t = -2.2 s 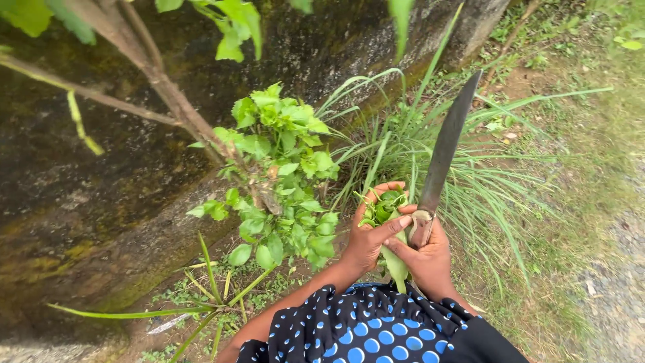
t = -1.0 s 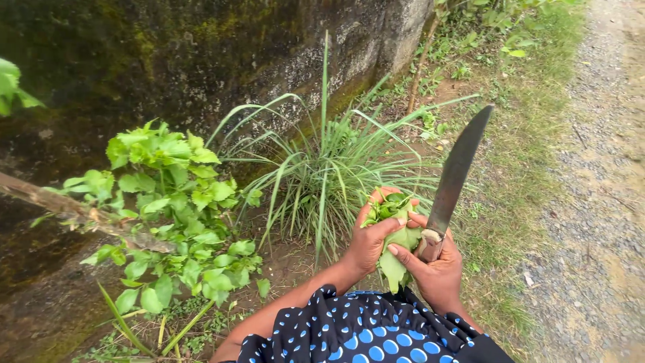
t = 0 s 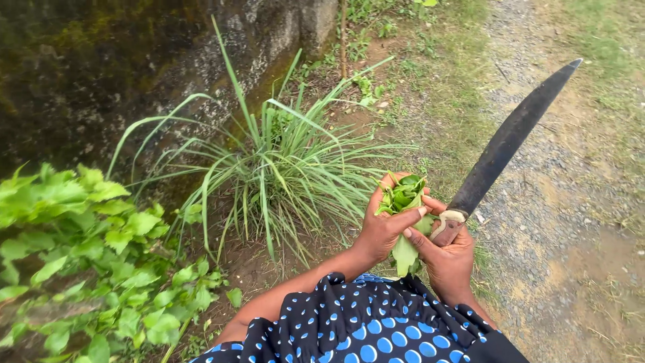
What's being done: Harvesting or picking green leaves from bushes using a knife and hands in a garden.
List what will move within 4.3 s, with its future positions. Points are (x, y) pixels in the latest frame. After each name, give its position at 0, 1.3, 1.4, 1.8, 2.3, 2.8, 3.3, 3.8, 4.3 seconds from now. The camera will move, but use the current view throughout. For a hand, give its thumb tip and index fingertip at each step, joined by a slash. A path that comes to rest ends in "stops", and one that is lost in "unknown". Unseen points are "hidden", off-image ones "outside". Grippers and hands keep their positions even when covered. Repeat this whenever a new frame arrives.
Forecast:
large knife with wooden handle: (501, 151) (564, 188) (563, 187) (565, 171) (605, 167) (615, 165) (611, 160) (592, 144) (566, 120)
bunch of green leaves: (405, 214) (453, 235) (454, 235) (463, 230) (501, 237) (523, 240) (515, 229) (501, 200) (493, 179)
left hand: (421, 209)/(413, 179) (470, 231)/(469, 203) (471, 229)/(470, 201) (477, 223)/(474, 196) (512, 237)/(514, 205) (535, 245)/(536, 204) (529, 229)/(538, 192) (511, 199)/(518, 172) (505, 177)/(507, 155)
right hand: (408, 233)/(425, 199) (453, 252)/(478, 224) (454, 251)/(478, 223) (464, 248)/(484, 216) (498, 254)/(516, 221) (521, 260)/(542, 229) (510, 243)/(529, 218) (496, 214)/(510, 195) (493, 192)/(504, 174)

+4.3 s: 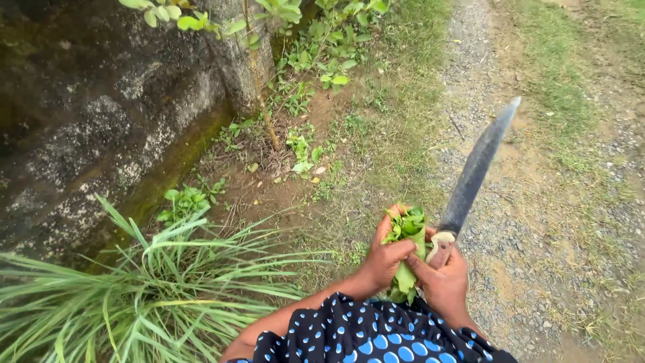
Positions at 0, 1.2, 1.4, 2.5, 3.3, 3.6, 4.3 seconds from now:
large knife with wooden handle: (474, 176) (584, 122) (584, 122) (549, 59) (600, 23) (603, 18) (568, 13)
bunch of green leaves: (407, 242) (505, 186) (505, 181) (498, 121) (544, 84) (544, 81) (525, 66)
left hand: (414, 244)/(416, 217) (519, 183)/(514, 155) (519, 178)/(514, 150) (509, 115)/(502, 96) (554, 81)/(543, 61) (555, 77)/(545, 57) (534, 60)/(526, 44)
right hand: (410, 254)/(423, 231) (507, 197)/(517, 177) (504, 193)/(516, 175) (499, 131)/(506, 113) (544, 93)/(547, 76) (546, 89)/(551, 73) (525, 74)/(528, 60)

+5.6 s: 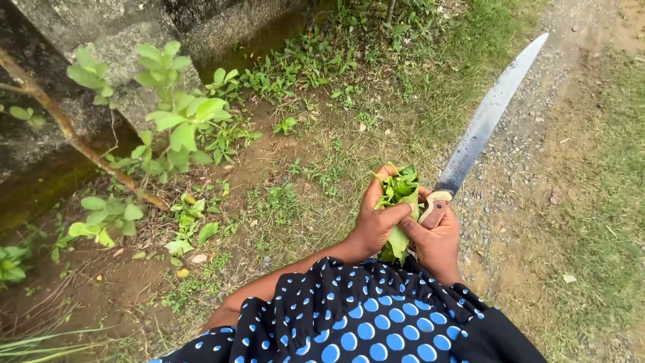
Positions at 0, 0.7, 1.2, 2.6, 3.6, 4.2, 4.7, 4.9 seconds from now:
large knife with wooden handle: (480, 129) (478, 90) (480, 47) outside outside outside outside outside
bunch of green leaves: (400, 204) (412, 153) (409, 108) (435, 32) outside outside outside outside
left hand: (408, 207)/(408, 176) (419, 151)/(418, 126) (414, 104)/(415, 82) (444, 25)/(436, 8) outside outside outside outside
right hand: (401, 215)/(414, 187) (413, 165)/(422, 144) (409, 120)/(423, 102) (437, 42)/(440, 28) (443, 13)/(450, 2) outside outside outside

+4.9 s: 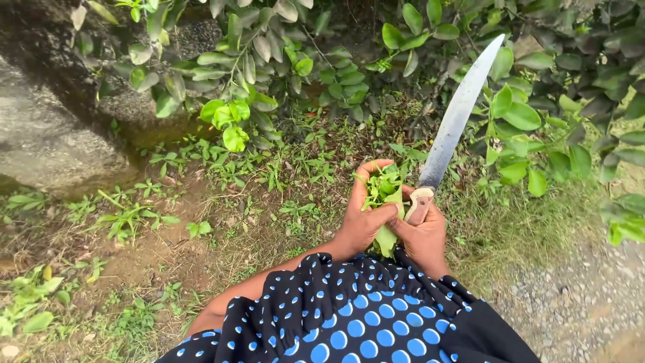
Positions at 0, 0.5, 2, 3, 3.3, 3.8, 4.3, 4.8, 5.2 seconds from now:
large knife with wooden handle: (450, 129) (449, 128) (416, 101) (442, 88) (449, 90) (479, 84) (473, 70) (467, 58) (448, 56)
bunch of green leaves: (386, 200) (381, 197) (366, 165) (392, 139) hidden hidden hidden hidden hidden
left hand: (395, 208)/(387, 164) (387, 202)/(386, 161) (370, 164)/(368, 128) (399, 148)/(375, 107) (399, 144)/(389, 111) (415, 87)/(410, 55) outside outside outside
right hand: (388, 215)/(399, 189) (384, 212)/(397, 186) (370, 179)/(381, 157) (393, 173)/(404, 156) (399, 171)/(406, 161) (411, 164)/(419, 150) (428, 161)/(432, 128) (449, 139)/(428, 127) (432, 130)/(420, 115)

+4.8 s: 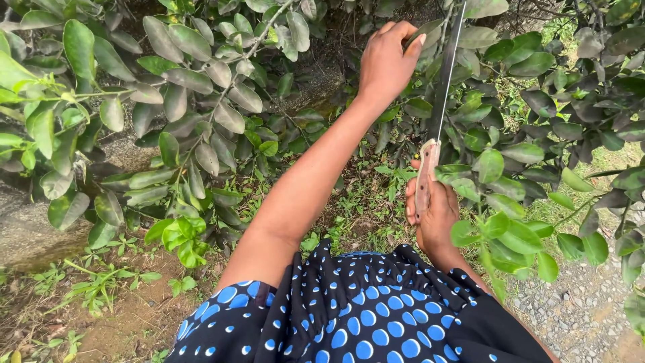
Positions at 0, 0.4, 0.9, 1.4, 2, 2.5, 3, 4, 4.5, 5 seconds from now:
large knife with wooden handle: (441, 101) (424, 99) (417, 100) (415, 103) (411, 106) (426, 112) (433, 115) (438, 109) (440, 115) (402, 100)
left hand: (422, 37)/(413, 38) (423, 42)/(414, 41) (412, 51)/(407, 50) (404, 56)/(399, 54) (399, 61)/(396, 60) (411, 34)/(400, 36) (423, 59)/(413, 36) (389, 77)/(380, 64) (420, 86)/(417, 79) (396, 85)/(391, 83)
right hand: (436, 175)/(414, 164) (419, 167)/(405, 153) (420, 165)/(399, 158) (428, 164)/(403, 166) (420, 171)/(396, 171) (430, 178)/(404, 178) (431, 183)/(407, 181) (416, 192)/(412, 181) (421, 189)/(416, 176) (400, 156)/(393, 160)

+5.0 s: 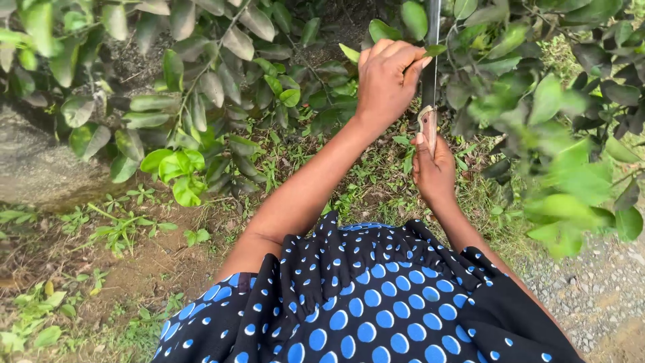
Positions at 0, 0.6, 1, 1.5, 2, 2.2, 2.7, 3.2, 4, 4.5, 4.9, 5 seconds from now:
large knife with wooden handle: (430, 76) (409, 152) (434, 136) (470, 171) (486, 183) (487, 184) (469, 152) (420, 115) (417, 170) (417, 170) (410, 156) (411, 151)
light green oval leaf: (434, 49) (442, 55) (425, 85) (444, 143) hidden hidden hidden hidden hidden hidden hidden hidden
dull green oval leaf: hidden hidden hidden hidden (483, 115) (483, 115) (458, 130) (412, 129) (401, 145) (373, 168) hidden hidden
left hand: (428, 59)/(422, 55) (436, 65)/(432, 63) (427, 94)/(422, 96) (442, 138)/(433, 131) (455, 131)/(453, 119) (478, 110)/(475, 110) (447, 119)/(447, 121) (408, 122)/(409, 119) (398, 154)/(399, 148) (369, 146)/(375, 143) (355, 75)/(357, 67) (345, 47)/(352, 42)
right hand: (421, 137)/(413, 141) (405, 176)/(403, 164) (429, 196)/(421, 196) (453, 230)/(447, 230) (465, 244)/(460, 241) (467, 245)/(463, 243) (476, 214)/(483, 214) (452, 202)/(456, 191) (432, 220)/(424, 225) (430, 223)/(417, 225) (425, 215)/(410, 217) (425, 213)/(409, 214)

